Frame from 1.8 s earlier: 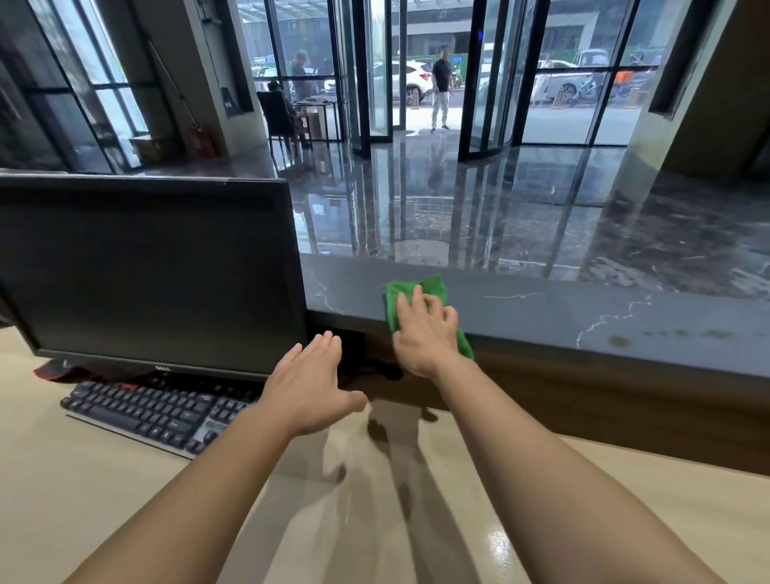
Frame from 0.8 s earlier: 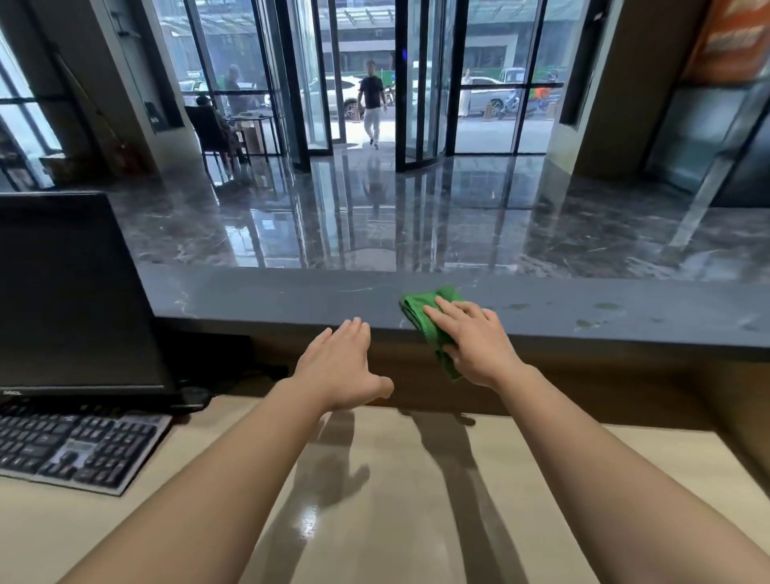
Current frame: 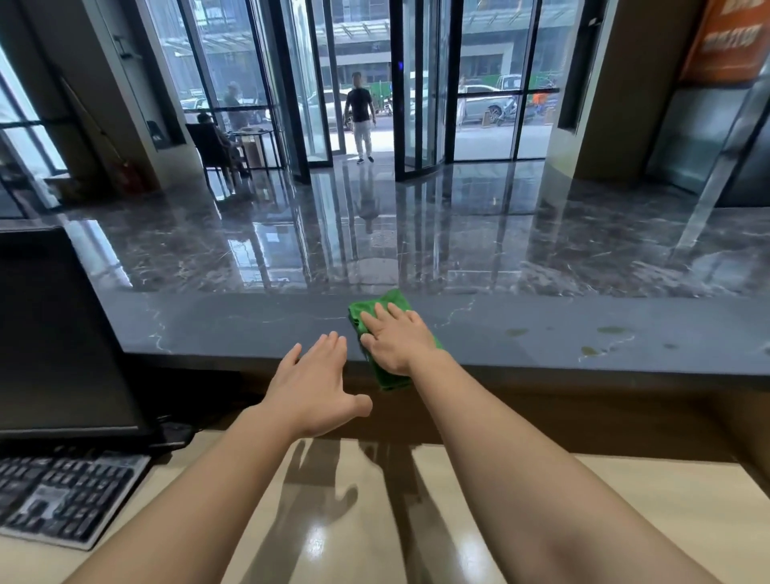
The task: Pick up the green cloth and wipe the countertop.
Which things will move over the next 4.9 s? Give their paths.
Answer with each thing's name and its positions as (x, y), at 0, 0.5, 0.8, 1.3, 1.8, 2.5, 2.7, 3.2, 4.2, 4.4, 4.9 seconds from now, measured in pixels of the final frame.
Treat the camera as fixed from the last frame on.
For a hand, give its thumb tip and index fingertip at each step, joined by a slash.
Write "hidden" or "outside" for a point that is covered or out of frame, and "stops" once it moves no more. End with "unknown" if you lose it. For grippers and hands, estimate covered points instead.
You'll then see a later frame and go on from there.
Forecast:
green cloth: (380, 323) (465, 306) (540, 313) (454, 328) (582, 347) (525, 338) (517, 337) (603, 333) (645, 307) (656, 308) (534, 335)
left hand: (372, 396)/(347, 327) (426, 392)/(402, 325) (450, 407)/(425, 336) (444, 408)/(414, 334) (513, 420)/(487, 337) (535, 428)/(500, 346) (531, 421)/(496, 341) (518, 410)/(500, 346) (576, 370)/(502, 356) (568, 371)/(502, 353) (555, 393)/(501, 342)
right hand: (365, 331)/(364, 308) (458, 307)/(461, 288) (532, 313)/(539, 293) (428, 337)/(434, 312) (577, 372)/(574, 329) (516, 347)/(505, 328) (516, 341)/(505, 321) (599, 332)/(593, 314) (641, 303)/(640, 295) (648, 311)/(645, 297) (518, 356)/(517, 323)

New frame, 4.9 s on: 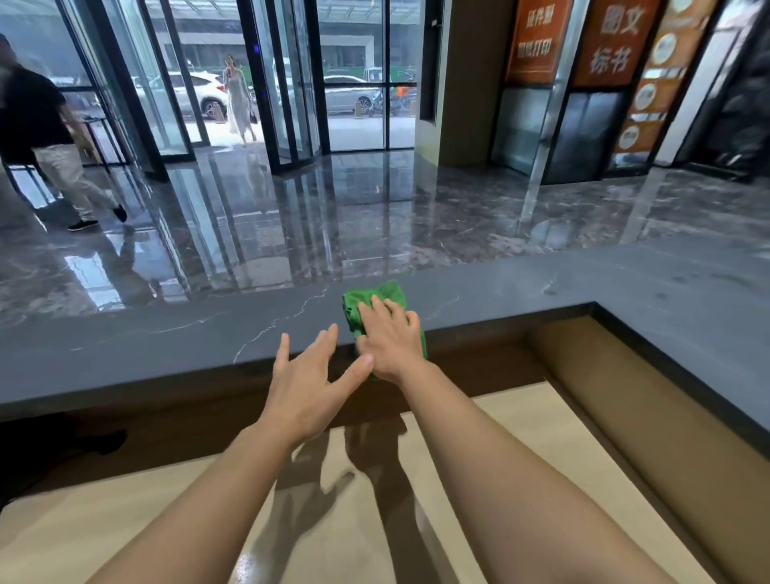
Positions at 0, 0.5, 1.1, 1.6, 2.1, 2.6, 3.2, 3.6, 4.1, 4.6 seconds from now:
green cloth: (375, 308) (464, 301) (510, 290) (481, 277) (513, 266) (516, 279) (609, 294) (687, 347) (681, 338) (615, 286)
left hand: (373, 357)/(340, 320) (434, 355)/(387, 320) (529, 323)/(468, 296) (536, 310)/(476, 293) (550, 301)/(488, 315) (583, 291)/(500, 296) (736, 349)/(606, 327) outside/(726, 404) outside/(754, 379) (705, 334)/(665, 319)
right hand: (362, 330)/(361, 300) (479, 326)/(461, 287) (505, 311)/(497, 284) (492, 278)/(477, 267) (515, 274)/(504, 266) (532, 282)/(511, 264) (639, 306)/(602, 285) (734, 363)/(674, 335) (708, 366)/(670, 330) (634, 303)/(609, 285)

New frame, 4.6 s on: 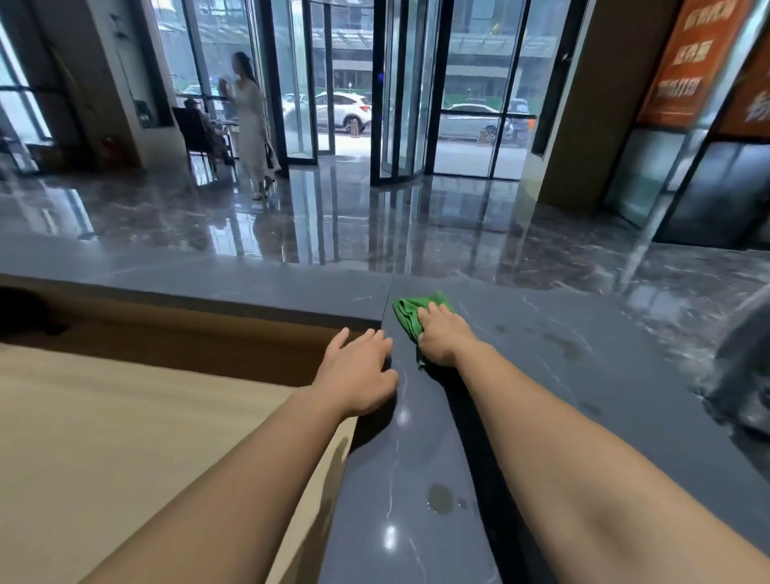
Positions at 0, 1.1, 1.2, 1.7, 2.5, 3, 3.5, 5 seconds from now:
green cloth: (417, 315) (496, 294) (520, 298) (437, 304) (595, 305) (532, 318) (559, 326) (592, 355)
left hand: (397, 365)/(394, 346) (419, 365)/(422, 346) (421, 367)/(422, 339) (425, 367)/(419, 328) (478, 373)/(465, 360) (482, 374)/(473, 350) (481, 375)/(469, 348) (492, 411)/(481, 387)
right hand: (423, 335)/(423, 315) (492, 291)/(497, 276) (517, 296)/(522, 282) (420, 313)/(422, 290) (597, 312)/(598, 294) (515, 329)/(519, 303) (565, 334)/(560, 309) (612, 374)/(600, 344)

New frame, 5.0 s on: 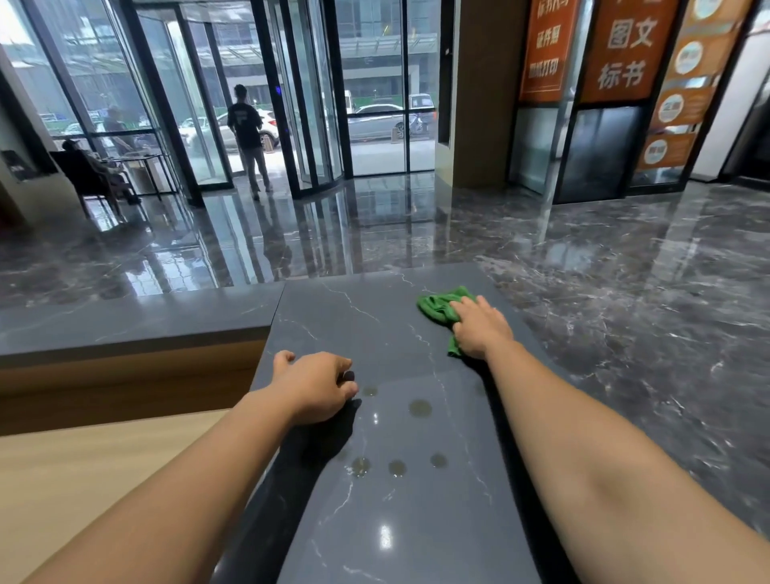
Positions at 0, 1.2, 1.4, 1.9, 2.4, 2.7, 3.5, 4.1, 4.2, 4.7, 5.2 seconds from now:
green cloth: (448, 311) (432, 343) (510, 350) (540, 371) (373, 381) (508, 379) (392, 401) (575, 421) (594, 429) (466, 422) (512, 460)
left hand: (355, 375)/(352, 359) (369, 398)/(346, 386) (369, 399)/(345, 392) (385, 451)/(356, 390) (380, 516)/(337, 445) (380, 517)/(335, 446) (380, 514)/(336, 441) (379, 515)/(336, 445) (380, 517)/(336, 446) (380, 514)/(336, 447) (375, 521)/(335, 435)
right hand: (462, 322)/(454, 301) (422, 353)/(422, 334) (505, 363)/(505, 347) (508, 364)/(515, 368) (374, 395)/(363, 383) (514, 392)/(499, 376) (380, 426)/(375, 408) (578, 441)/(564, 402) (600, 445)/(585, 407) (441, 433)/(439, 415) (518, 481)/(501, 433)

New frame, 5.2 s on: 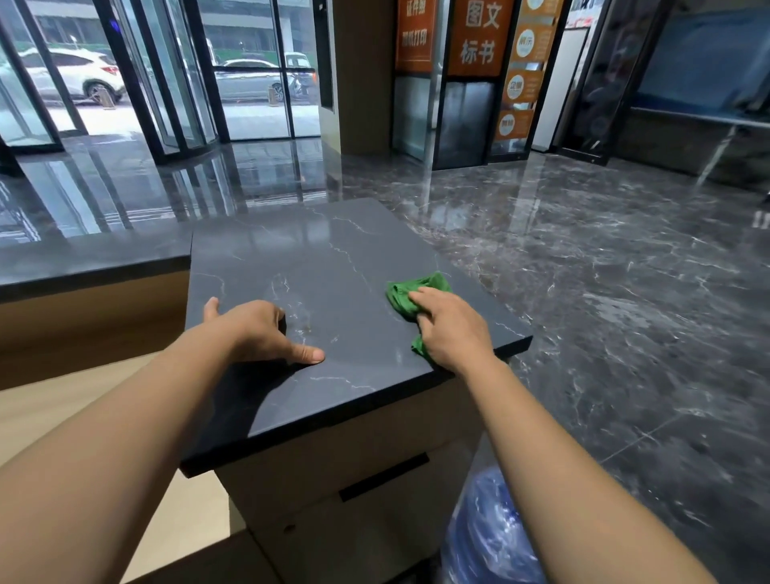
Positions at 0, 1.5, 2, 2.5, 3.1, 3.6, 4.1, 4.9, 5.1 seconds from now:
green cloth: (417, 301) (408, 266) (320, 247) (201, 251) (248, 243) (280, 240) (178, 281) (295, 262) (244, 277)
left hand: (329, 346)/(281, 318) (326, 325)/(277, 329) (187, 328)/(163, 315) (185, 338)/(197, 312) (181, 335)/(204, 299) (199, 336)/(179, 320) (205, 369)/(203, 347) (205, 369)/(203, 338) (202, 403)/(199, 351)
right hand: (422, 311)/(409, 287) (398, 270)/(401, 264) (307, 254)/(306, 248) (189, 262)/(183, 257) (251, 244)/(238, 236) (268, 249)/(269, 248) (169, 293)/(163, 278) (282, 271)/(285, 263) (223, 291)/(227, 278)

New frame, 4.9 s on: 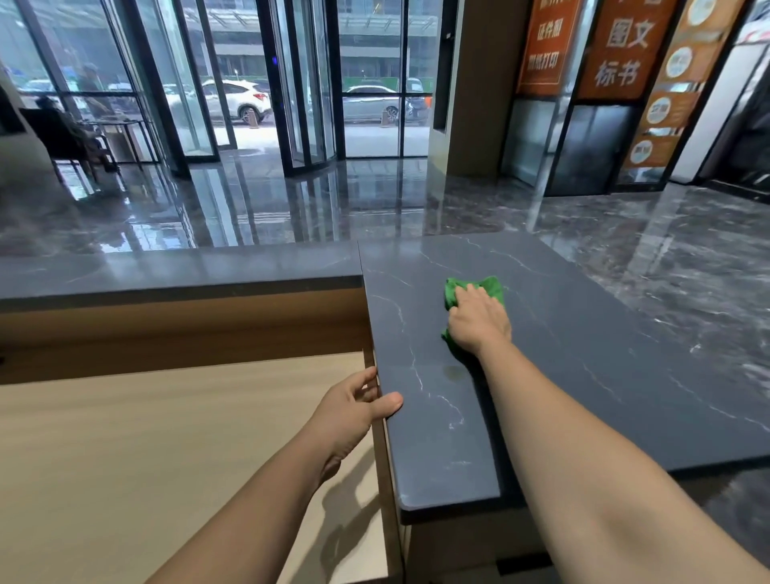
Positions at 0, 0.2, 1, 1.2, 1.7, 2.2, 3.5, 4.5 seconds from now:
green cloth: (472, 299) (424, 308) (506, 326) (528, 326) (405, 342) (452, 350) (428, 426) (371, 466)
left hand: (401, 402)/(393, 368) (404, 441)/(388, 380) (402, 441)/(392, 395) (402, 438)/(396, 394) (400, 453)/(402, 412) (400, 464)/(362, 409) (310, 436)/(355, 448) (261, 470)/(305, 460)
right hand: (460, 307)/(458, 297) (406, 320)/(405, 306) (516, 336)/(505, 309) (538, 336)/(527, 314) (391, 358)/(386, 344) (464, 364)/(446, 334) (436, 447)/(421, 414) (374, 475)/(347, 464)

